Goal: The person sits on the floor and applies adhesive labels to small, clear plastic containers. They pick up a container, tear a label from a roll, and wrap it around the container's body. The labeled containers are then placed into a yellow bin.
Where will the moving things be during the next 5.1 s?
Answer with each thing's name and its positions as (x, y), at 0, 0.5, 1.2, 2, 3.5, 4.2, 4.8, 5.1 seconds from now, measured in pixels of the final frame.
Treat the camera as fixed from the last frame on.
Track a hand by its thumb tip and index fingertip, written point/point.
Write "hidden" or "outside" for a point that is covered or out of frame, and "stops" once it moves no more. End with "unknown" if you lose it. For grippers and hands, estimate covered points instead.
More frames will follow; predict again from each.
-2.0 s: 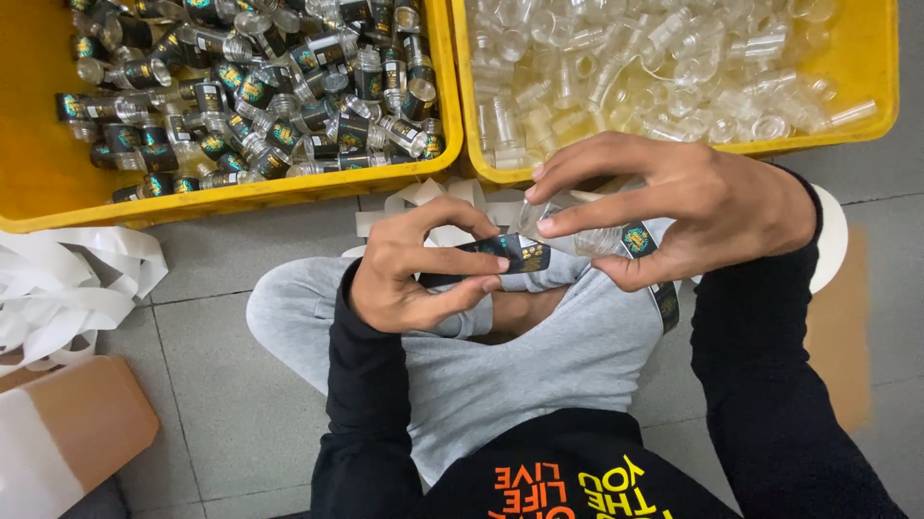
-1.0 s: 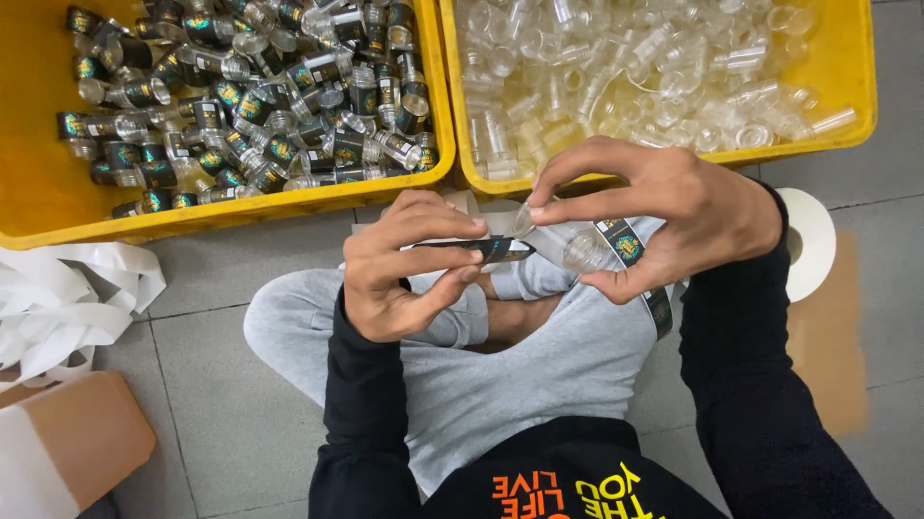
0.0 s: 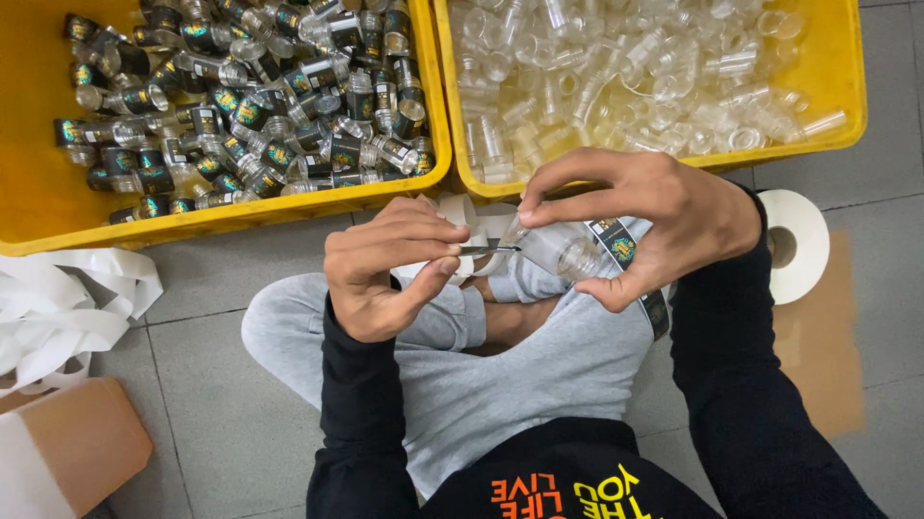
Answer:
small clear plastic jar: (552, 245) (590, 228) (566, 212) (565, 204) (557, 207) (547, 221) stops
black printed adhesive label: (474, 251) (436, 227) (384, 196) (383, 202) (435, 235) (475, 239) (480, 238) (483, 236)
left hand: (458, 270)/(455, 257) (406, 256)/(401, 240) (369, 204)/(361, 199) (366, 211)/(373, 174) (454, 270)/(429, 225) (499, 264)/(493, 239) stops
right hand: (593, 293)/(531, 224) (614, 289)/(576, 179) (588, 266)/(558, 162) (580, 255)/(559, 153) (570, 265)/(556, 159) (560, 274)/(546, 174) stops

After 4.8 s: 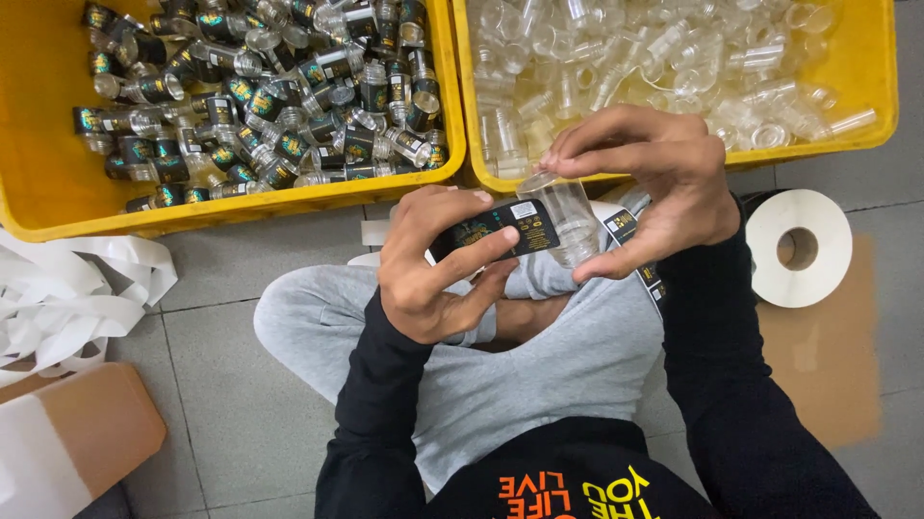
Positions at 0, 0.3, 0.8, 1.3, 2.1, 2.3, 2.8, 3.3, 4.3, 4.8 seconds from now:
small clear plastic jar: (560, 219) (560, 219) (563, 215) (564, 216) (562, 218) (561, 219) (551, 231) (522, 257) (520, 241) (517, 247)
black printed adhesive label: (494, 232) (497, 230) (493, 233) (499, 234) (498, 235) (498, 236) (520, 235) (500, 272) (494, 243) (494, 250)
left hand: (512, 260)/(512, 236) (514, 261)/(512, 236) (512, 267)/(510, 239) (514, 267)/(514, 242) (514, 268)/(513, 240) (515, 267)/(512, 239) (538, 281)/(502, 209) (515, 255)/(497, 233) (526, 260)/(485, 212) (531, 277)/(489, 212)
right hand: (572, 272)/(562, 172) (572, 273)/(562, 172) (573, 264)/(565, 169) (571, 268)/(566, 172) (568, 272)/(562, 174) (569, 274)/(564, 176) (562, 283)/(552, 191) (542, 302)/(517, 225) (563, 286)/(530, 218) (565, 303)/(538, 233)

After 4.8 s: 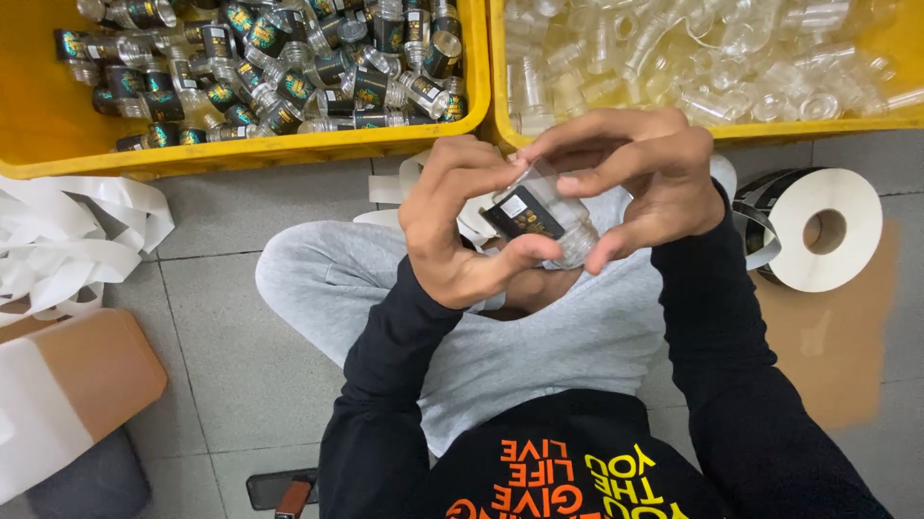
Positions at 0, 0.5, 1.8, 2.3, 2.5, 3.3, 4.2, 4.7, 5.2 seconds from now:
small clear plastic jar: (546, 215) (555, 217) (567, 204) (565, 191) (565, 184) (552, 172) (583, 133) (580, 138) (572, 144)
black printed adhesive label: (520, 216) (529, 220) (547, 207) (546, 192) (545, 181) (531, 169) (555, 147) (553, 142) (547, 145)
left hand: (561, 249)/(519, 173) (572, 256)/(526, 177) (542, 217)/(519, 170) (536, 199)/(520, 146) (571, 223)/(516, 151) (549, 205)/(513, 145) (560, 204)/(523, 179) (560, 193)/(526, 185) (556, 196)/(519, 188)
right hand: (590, 279)/(570, 200) (610, 276)/(587, 200) (635, 236)/(577, 165) (640, 206)/(567, 150) (639, 204)/(575, 149) (624, 174)/(569, 131) (668, 148)/(595, 85) (679, 148)/(597, 88) (678, 162)/(592, 109)

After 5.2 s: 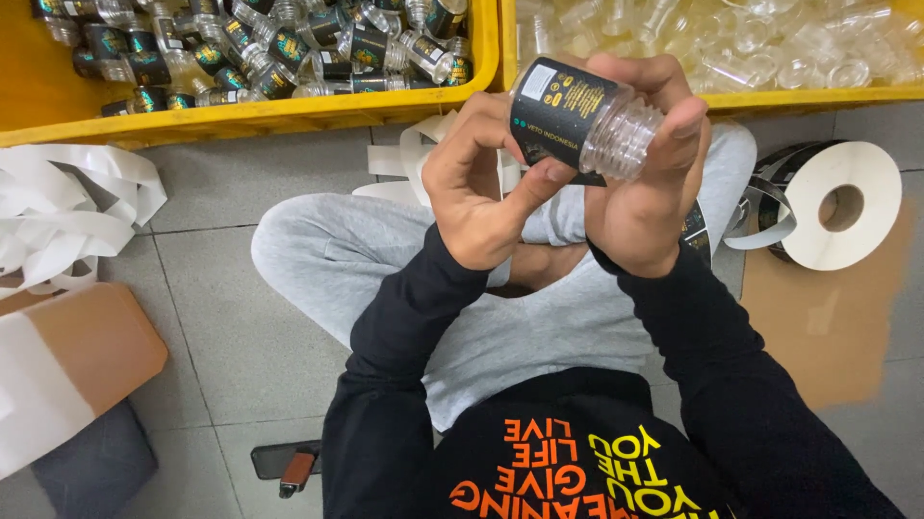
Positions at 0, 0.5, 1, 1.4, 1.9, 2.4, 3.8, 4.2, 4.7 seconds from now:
small clear plastic jar: (583, 120) (574, 123) (551, 96) (556, 112) (534, 109) (506, 101) (510, 107) (519, 89) (515, 83)
black printed adhesive label: (556, 121) (546, 120) (520, 95) (523, 105) (502, 102) (472, 118) (508, 140) (516, 123) (503, 111)
left hand: (564, 176)/(526, 168) (557, 173)/(515, 159) (529, 145)/(499, 136) (537, 166)/(511, 134) (522, 160)/(456, 95) (519, 152)/(468, 64) (493, 150)/(484, 102) (504, 147)/(492, 89) (527, 152)/(499, 69)
right hand: (700, 138)/(606, 81) (691, 134)/(599, 85) (640, 128)/(597, 97) (656, 152)/(609, 141) (626, 151)/(590, 129) (540, 143)/(560, 118) (574, 123)/(564, 110) (540, 115)/(506, 65) (518, 117)/(514, 57)

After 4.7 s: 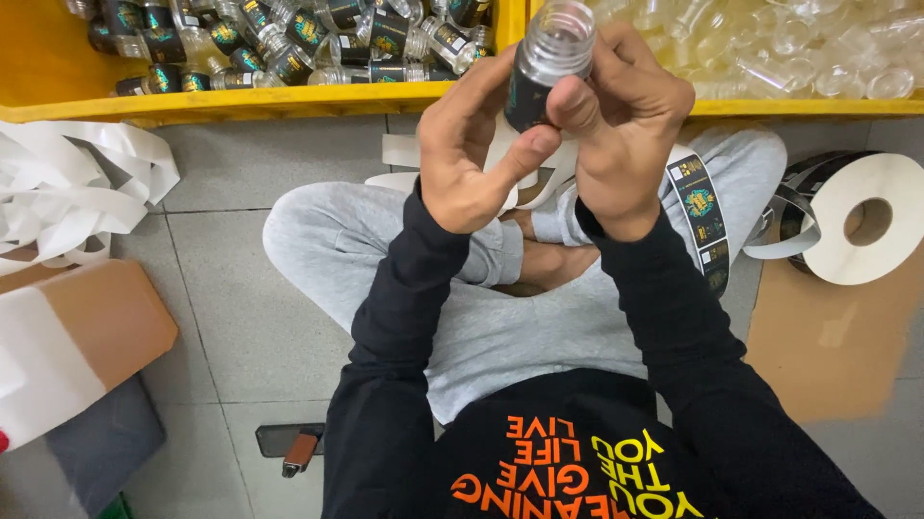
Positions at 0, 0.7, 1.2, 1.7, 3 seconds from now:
small clear plastic jar: (549, 69) (534, 72) (536, 64) (515, 74) (524, 62)
black printed adhesive label: (534, 98) (528, 100) (531, 94) (511, 102) (522, 90)
left hand: (555, 144)/(532, 53) (527, 132)/(511, 63) (530, 128)/(513, 50) (517, 128)/(500, 53) (522, 127)/(510, 55)
right hand: (551, 106)/(550, 40) (539, 127)/(523, 57) (537, 123)/(529, 40) (515, 132)/(521, 38) (541, 129)/(525, 27)

